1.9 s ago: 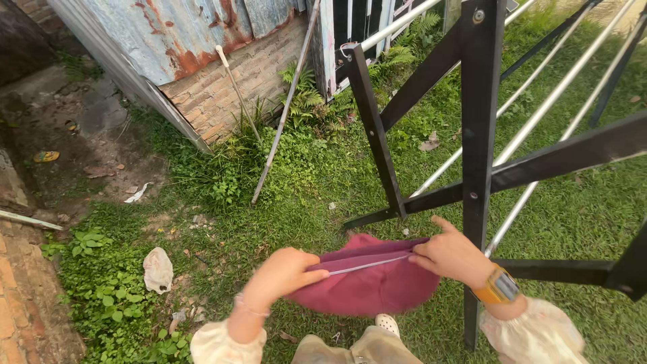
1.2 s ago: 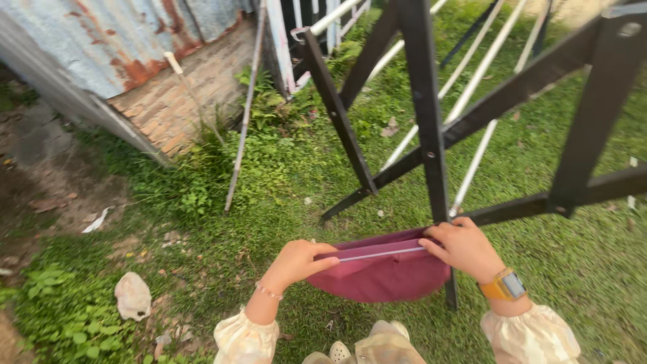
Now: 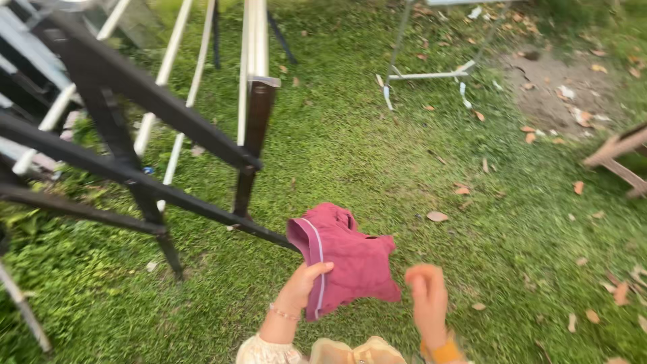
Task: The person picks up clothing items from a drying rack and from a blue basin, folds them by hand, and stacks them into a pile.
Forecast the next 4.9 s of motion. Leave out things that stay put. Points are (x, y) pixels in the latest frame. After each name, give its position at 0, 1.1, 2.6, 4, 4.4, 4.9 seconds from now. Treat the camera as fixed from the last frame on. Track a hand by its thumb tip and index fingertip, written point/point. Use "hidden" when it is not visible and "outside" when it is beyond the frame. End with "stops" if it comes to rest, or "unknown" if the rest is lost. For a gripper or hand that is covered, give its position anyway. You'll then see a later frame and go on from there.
maroon underwear: (342, 259) (400, 215) (490, 66) outside outside outside
left hand: (328, 264)/(338, 255) (385, 193)/(397, 194) (458, 67)/(449, 70) outside outside outside
right hand: (414, 273)/(411, 269) (439, 213)/(401, 203) (531, 62)/(526, 50) outside outside outside

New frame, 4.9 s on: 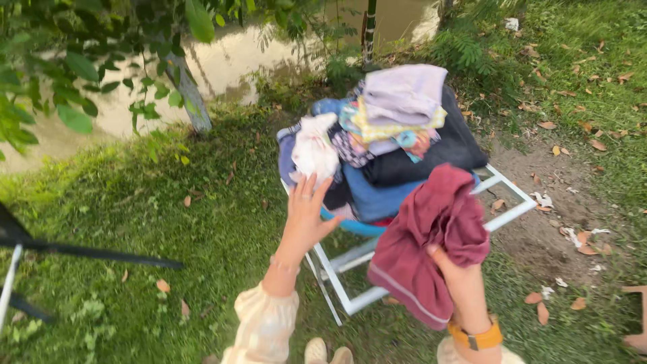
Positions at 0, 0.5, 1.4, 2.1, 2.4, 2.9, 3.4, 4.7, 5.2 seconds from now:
maroon underwear: (430, 243) (342, 170) (341, 176) (346, 190) (343, 182) (344, 188) hidden hidden hidden
left hand: (344, 219)/(332, 179) (325, 189)/(321, 153) (330, 186)/(341, 156) (350, 179)/(346, 169) (343, 176)/(338, 158) (408, 288)/(418, 259) outside unknown
right hand: (431, 250)/(450, 222) (333, 192)/(342, 165) (338, 213)/(339, 186) (339, 218)/(353, 194) (336, 223)/(348, 200) (409, 303)/(434, 282) outside unknown

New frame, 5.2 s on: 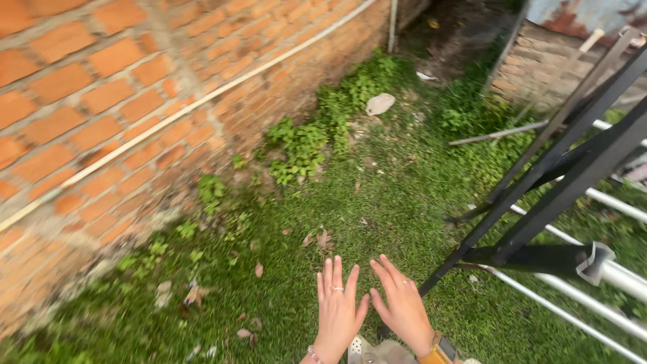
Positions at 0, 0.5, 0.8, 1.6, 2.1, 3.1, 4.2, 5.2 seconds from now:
left hand: (365, 296)/(353, 266) (377, 212)/(375, 187) (384, 178)/(388, 157) (465, 117)/(472, 99) (501, 93)/(516, 82) (622, 137)/outside outside outside
right hand: (372, 293)/(375, 263) (384, 217)/(396, 194) (388, 183)/(404, 167) (468, 122)/(485, 109) (506, 99)/(529, 91) (621, 134)/outside outside outside

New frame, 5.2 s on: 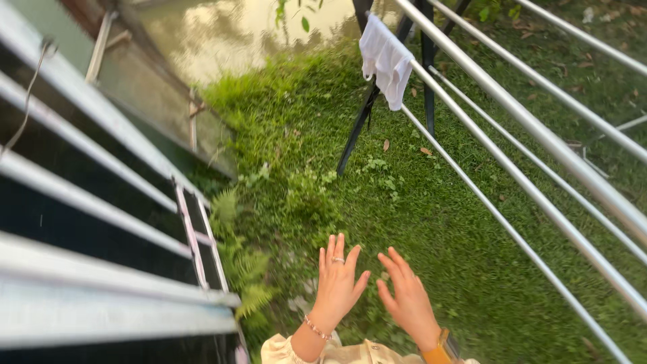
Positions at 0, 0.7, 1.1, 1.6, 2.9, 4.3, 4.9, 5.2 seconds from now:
white camisole top: (386, 59) (386, 59) (386, 59) (446, 39) (454, 130) (487, 308) outside outside
left hand: (366, 273)/(356, 246) (359, 186)/(356, 163) (400, 118)/(397, 99) (421, 53)/(421, 39) (438, 114)/(452, 108) (503, 262)/(515, 260) outside outside
right hand: (378, 286)/(381, 257) (391, 168)/(397, 156) (437, 106)/(445, 95) (457, 86)/(463, 81) (454, 211)/(452, 197) outside outside outside

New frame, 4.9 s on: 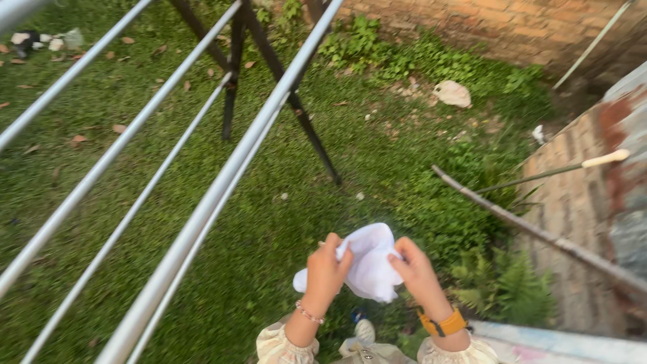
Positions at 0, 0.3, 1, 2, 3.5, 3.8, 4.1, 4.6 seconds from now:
white camisole top: (364, 263) (446, 200) (415, 76) outside outside outside outside outside
left hand: (350, 247)/(340, 247) (432, 219)/(419, 200) (410, 72)/(399, 51) outside outside outside outside outside
right hand: (390, 257)/(397, 259) (448, 213)/(434, 210) (421, 96)/(418, 96) (350, 5)/(346, 4) outside outside outside outside

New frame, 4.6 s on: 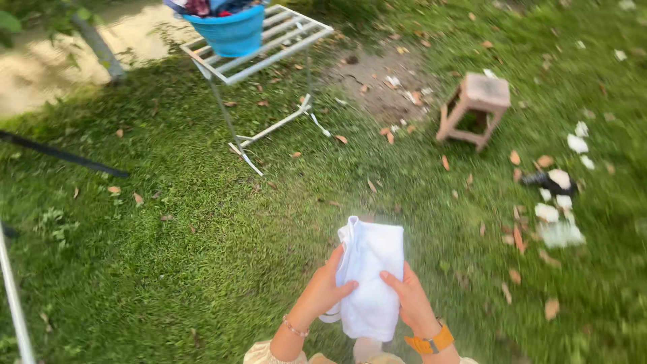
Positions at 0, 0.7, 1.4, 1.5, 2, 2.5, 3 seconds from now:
white camisole top: (369, 278) (332, 164) (300, 67) (296, 52) outside outside outside
left hand: (355, 285)/(343, 244) (325, 168)/(306, 148) (294, 66)/(278, 53) (290, 53)/(273, 41) outside outside outside
right hand: (383, 274)/(383, 257) (341, 158)/(338, 151) (307, 62)/(303, 59) (302, 47)/(298, 44) outside outside outside

